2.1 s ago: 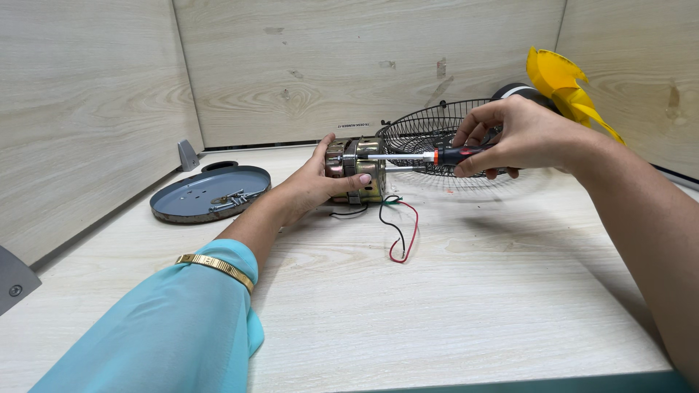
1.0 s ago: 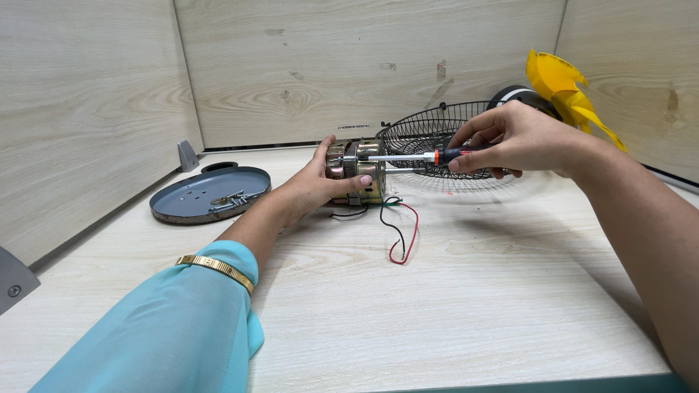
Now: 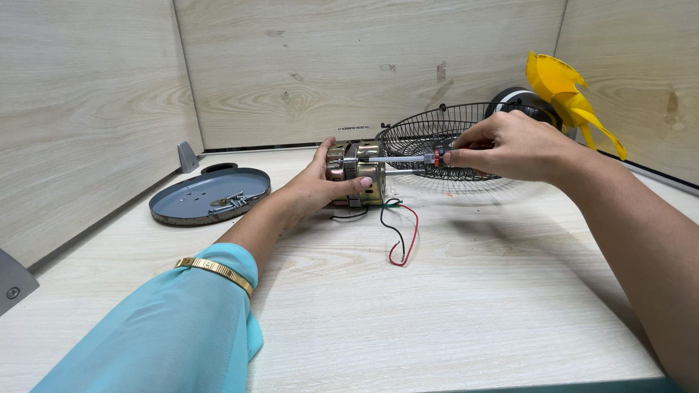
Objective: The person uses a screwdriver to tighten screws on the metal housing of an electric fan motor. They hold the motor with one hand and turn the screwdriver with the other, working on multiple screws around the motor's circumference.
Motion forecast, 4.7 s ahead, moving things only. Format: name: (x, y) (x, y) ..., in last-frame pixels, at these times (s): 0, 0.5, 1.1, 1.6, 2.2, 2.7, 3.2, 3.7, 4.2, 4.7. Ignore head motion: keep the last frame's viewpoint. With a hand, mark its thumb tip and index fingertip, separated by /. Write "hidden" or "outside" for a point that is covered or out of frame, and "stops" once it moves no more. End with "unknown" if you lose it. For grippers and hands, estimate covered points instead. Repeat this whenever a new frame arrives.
left hand: (371, 180)/(330, 139) (355, 179)/(320, 142) (351, 178)/(347, 148) (361, 178)/(351, 158) (362, 179)/(352, 160) (361, 179)/(351, 159) stops
right hand: (446, 166)/(462, 155) (441, 186)/(456, 163) (452, 156)/(459, 156) (445, 169)/(457, 160) (448, 163)/(454, 174) (433, 181)/(454, 188) (446, 173)/(451, 183) (446, 152)/(469, 181) (450, 153)/(464, 182) (445, 153)/(460, 183)

